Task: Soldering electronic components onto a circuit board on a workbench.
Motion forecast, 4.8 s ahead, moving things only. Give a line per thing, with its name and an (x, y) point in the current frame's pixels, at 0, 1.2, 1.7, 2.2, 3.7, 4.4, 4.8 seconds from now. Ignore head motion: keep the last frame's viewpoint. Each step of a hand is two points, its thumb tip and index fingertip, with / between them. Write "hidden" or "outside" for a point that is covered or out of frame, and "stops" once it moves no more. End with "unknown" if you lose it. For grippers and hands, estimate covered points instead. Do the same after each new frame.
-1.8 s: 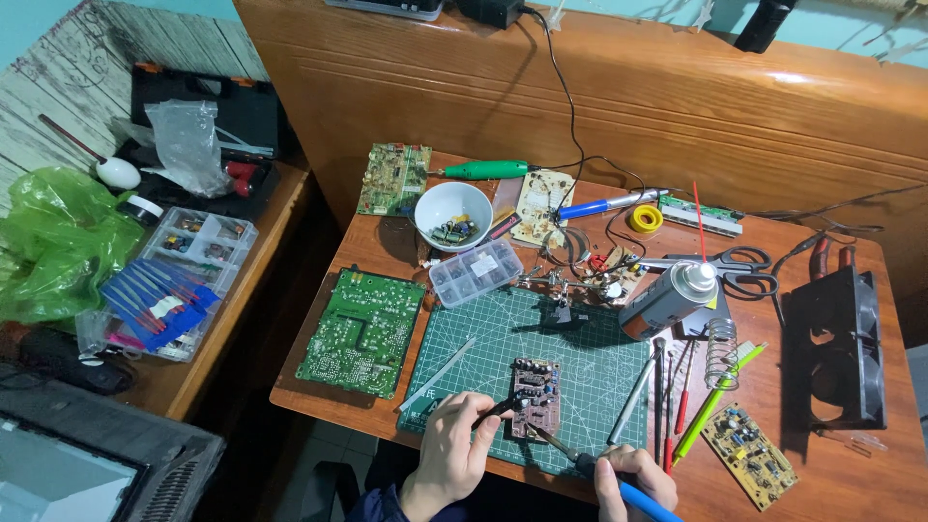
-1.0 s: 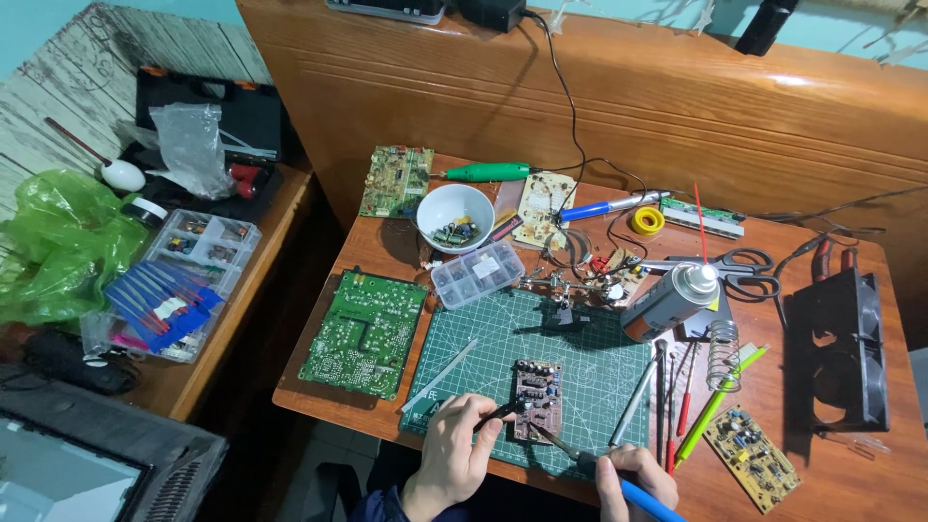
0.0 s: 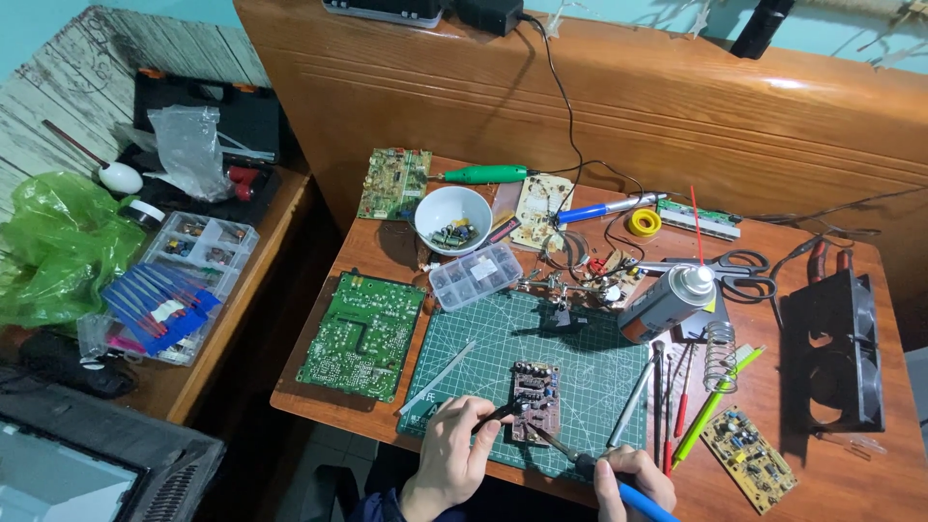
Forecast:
blue-handled soldering iron with dark collar: (592, 468) (589, 469) (592, 469) (587, 464) (598, 467) (616, 468) (609, 473)
black tweezers: (496, 415) (495, 413) (496, 413) (495, 413) (481, 432) stops
right hand: (598, 457)/(607, 480) (597, 458)/(602, 480) (600, 458)/(606, 480) (595, 454)/(601, 477) (611, 455)/(610, 473) (638, 455)/(631, 472) (625, 459)/(622, 481)

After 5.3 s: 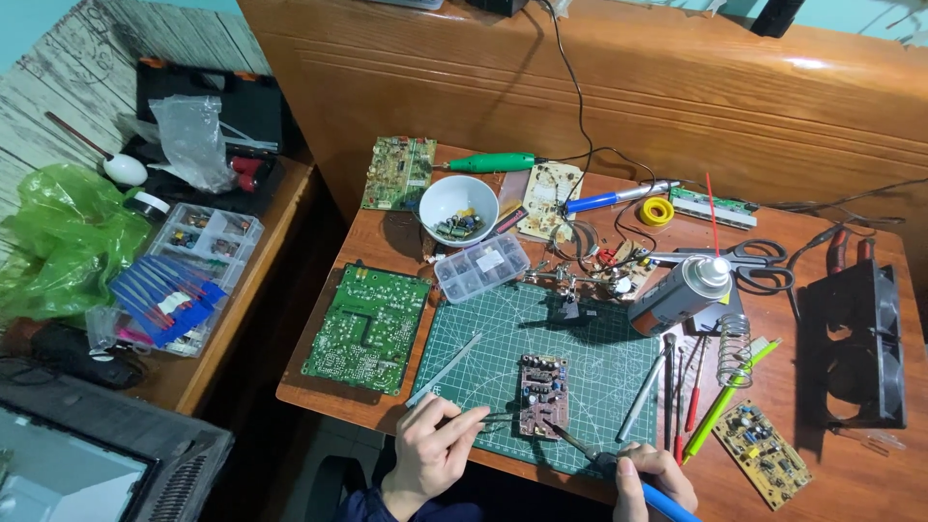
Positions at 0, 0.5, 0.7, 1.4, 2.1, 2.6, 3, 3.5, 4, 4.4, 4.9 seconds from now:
black tweezers: (487, 418) (487, 424) (488, 422) (489, 422) (491, 425) (491, 422) (485, 418) (461, 429) (517, 392) stops
left hand: (481, 420)/(486, 407) (482, 422)/(491, 413) (483, 421)/(492, 412) (484, 423)/(491, 410) (487, 424)/(494, 414) (486, 423)/(493, 414) (480, 419)/(484, 409) (471, 442)/(467, 431) (529, 438)/(526, 360) (533, 438)/(527, 364) (539, 446)/(519, 378)

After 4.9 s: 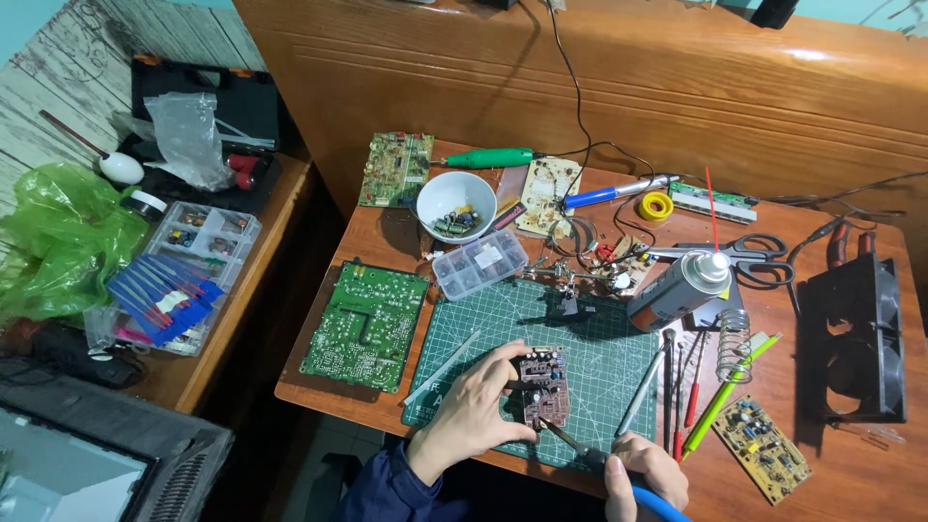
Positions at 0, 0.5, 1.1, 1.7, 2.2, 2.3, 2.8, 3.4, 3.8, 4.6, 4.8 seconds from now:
left hand: (539, 442)/(518, 374) (539, 444)/(518, 380) (539, 444)/(515, 386) (539, 443)/(514, 389) (539, 441)/(512, 390) (538, 441)/(515, 384) (539, 442)/(513, 390) stops

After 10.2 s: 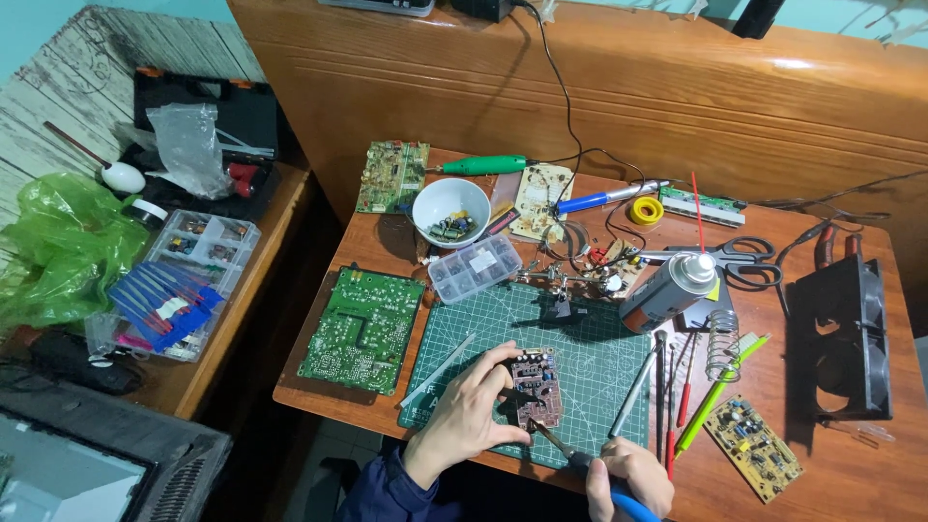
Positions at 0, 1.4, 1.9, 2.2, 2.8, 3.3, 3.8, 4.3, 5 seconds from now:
right hand: (592, 452)/(602, 487) (592, 455)/(597, 485) (597, 454)/(603, 487) (594, 454)/(602, 487) (596, 451)/(601, 483) (600, 447)/(609, 481) (611, 442)/(611, 467) (606, 437)/(610, 467) (608, 440)/(616, 472)

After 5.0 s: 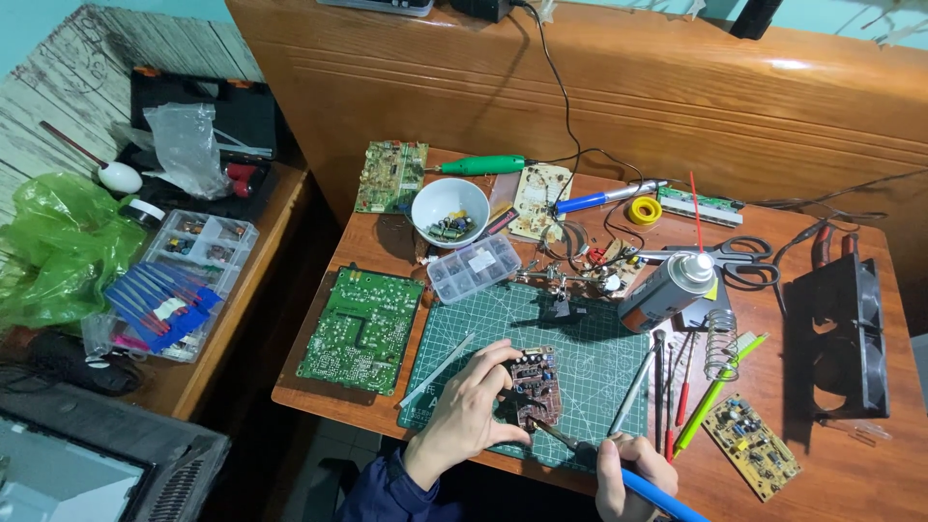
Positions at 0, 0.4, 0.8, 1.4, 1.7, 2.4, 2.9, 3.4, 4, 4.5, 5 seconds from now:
right hand: (607, 439)/(615, 472) (600, 449)/(607, 481) (599, 451)/(608, 485) (594, 450)/(602, 482) (599, 450)/(605, 486) (602, 449)/(612, 486) (601, 446)/(610, 479) (604, 448)/(614, 483) (596, 447)/(601, 480) stops

